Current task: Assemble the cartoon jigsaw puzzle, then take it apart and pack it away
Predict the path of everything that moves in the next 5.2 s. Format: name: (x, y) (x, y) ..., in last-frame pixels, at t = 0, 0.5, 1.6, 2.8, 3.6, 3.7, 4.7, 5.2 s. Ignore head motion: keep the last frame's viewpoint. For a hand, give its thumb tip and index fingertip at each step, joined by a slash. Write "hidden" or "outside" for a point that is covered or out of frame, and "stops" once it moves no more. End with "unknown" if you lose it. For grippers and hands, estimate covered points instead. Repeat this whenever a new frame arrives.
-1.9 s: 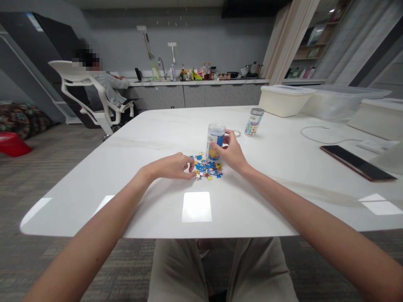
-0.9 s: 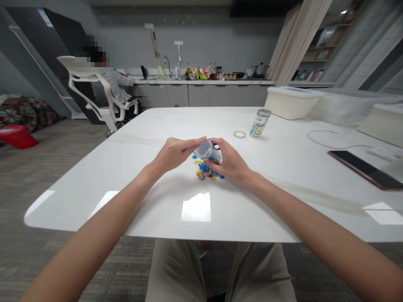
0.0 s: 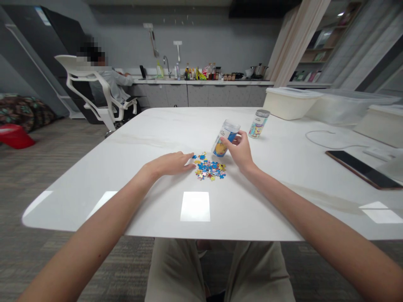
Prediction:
left hand: (196, 165)/(195, 156) (195, 166)/(194, 160) (186, 158)/(184, 158) (191, 156)/(189, 157) (195, 162)/(191, 162) (194, 162)/(191, 161) (187, 164)/(186, 161) (189, 165)/(187, 162)
right hand: (221, 138)/(232, 132) (218, 144)/(226, 135) (230, 137)/(226, 132) (242, 142)/(242, 144) (211, 175)/(206, 171) (212, 173)/(206, 171) (228, 153)/(224, 149) (227, 149)/(232, 139)

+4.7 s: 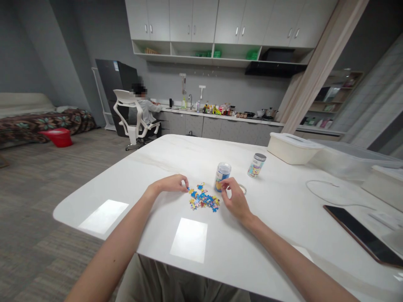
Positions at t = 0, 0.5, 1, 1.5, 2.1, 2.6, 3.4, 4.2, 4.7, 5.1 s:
clear puzzle canister with blue cartoon label: (222, 177) (222, 177) (219, 179) (212, 185) (218, 180) (224, 178) (223, 180) (214, 183) (228, 177) (228, 178)
small blue jigsaw piece: (188, 190) (189, 188) (202, 182) hidden hidden hidden hidden hidden hidden hidden
left hand: (186, 191)/(187, 187) (189, 192)/(187, 188) (202, 182)/(199, 181) (207, 181)/(208, 183) (203, 179)/(202, 178) (194, 192)/(195, 191) (195, 186)/(197, 185) (205, 180)/(206, 180) (201, 200)/(198, 193) (200, 203)/(197, 197)
right hand: (223, 189)/(220, 184) (223, 184)/(230, 176) (219, 190)/(222, 177) (221, 194)/(216, 181) (221, 191)/(223, 178) (221, 189)/(226, 178) (219, 190)/(224, 179) (218, 195)/(216, 181) (223, 188)/(230, 175) (234, 183)/(235, 176)

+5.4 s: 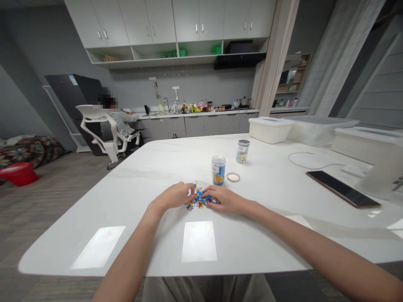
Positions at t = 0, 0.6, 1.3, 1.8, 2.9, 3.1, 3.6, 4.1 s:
left hand: (195, 195)/(193, 196) (192, 195)/(193, 197) (204, 200)/(202, 197) (203, 196)/(201, 199) (197, 193)/(198, 193) (199, 192)/(199, 193) (200, 189)/(196, 189) (188, 188)/(184, 190)
right hand: (207, 205)/(201, 200) (211, 200)/(209, 200) (212, 196)/(208, 199) (210, 196)/(208, 197) (209, 195)/(206, 190) (208, 194)/(206, 189) (223, 162)/(216, 160) (222, 164)/(217, 161)

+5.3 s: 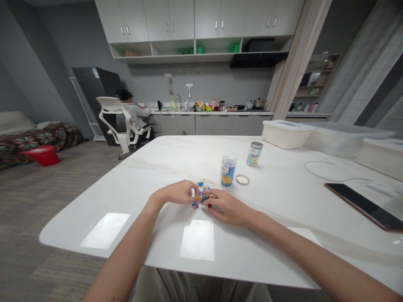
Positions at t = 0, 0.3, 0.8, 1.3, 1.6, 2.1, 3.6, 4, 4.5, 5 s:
left hand: (199, 200)/(197, 200) (206, 192)/(202, 193) (197, 189)/(196, 189) (196, 207)/(193, 200) (195, 209)/(197, 204) (201, 199)/(200, 198) (199, 203)/(198, 198) (201, 201)/(202, 198) (201, 198)/(202, 195) (200, 199)/(203, 195)
right hand: (210, 209)/(201, 208) (211, 201)/(202, 200) (231, 163)/(227, 156) (222, 181)/(216, 178) (208, 215)/(200, 214) (208, 206)/(200, 206) (209, 209)/(202, 209) (209, 209)/(200, 208) (209, 209)/(202, 209) (209, 210)/(200, 204)

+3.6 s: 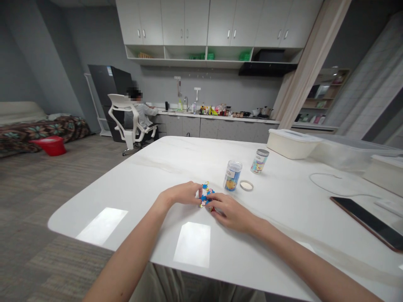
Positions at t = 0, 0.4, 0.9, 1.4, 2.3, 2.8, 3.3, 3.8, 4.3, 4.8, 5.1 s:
left hand: (202, 204)/(201, 200) (205, 202)/(205, 200) (205, 200)/(206, 197) (204, 201)/(206, 197) (196, 192)/(197, 188) (195, 202)/(197, 199) (199, 204)/(199, 204) (199, 190)/(201, 185) (198, 195)/(198, 191) (201, 198)/(201, 194) (200, 199)/(198, 195)
right hand: (213, 211)/(205, 210) (213, 211)/(204, 209) (212, 211)/(205, 211) (213, 212)/(204, 206) (237, 173)/(235, 164) (220, 200)/(213, 200) (213, 213)/(205, 210) (237, 179)/(234, 164) (233, 182)/(230, 175) (214, 211)/(211, 201) (216, 204)/(212, 203)

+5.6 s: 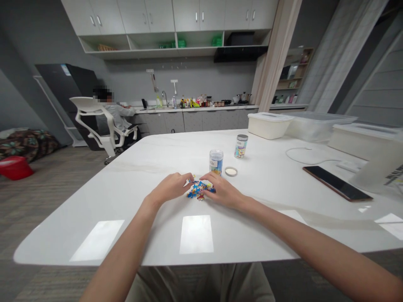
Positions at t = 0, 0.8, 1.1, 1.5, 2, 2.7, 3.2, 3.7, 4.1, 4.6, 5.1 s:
small blue jigsaw piece: hidden hidden (190, 194) (182, 198) (194, 186) hidden hidden hidden hidden hidden hidden
left hand: (191, 184)/(192, 184) (192, 195)/(190, 192) (189, 198)/(186, 195) (182, 201)/(181, 197) (193, 187)/(191, 186) (189, 193)/(187, 187) (190, 197)/(189, 194) (187, 202)/(187, 200) (193, 191)/(191, 186) (191, 190)/(188, 187) (191, 186)/(191, 181)
right hand: (204, 190)/(199, 184) (221, 158)/(216, 157) (203, 194)/(197, 190) (199, 207)/(192, 202) (199, 197)/(191, 196) (217, 166)/(213, 156) (201, 201)/(193, 196) (200, 205)/(193, 203) (201, 191)/(195, 192) (217, 164)/(215, 157) (211, 193)/(209, 186)

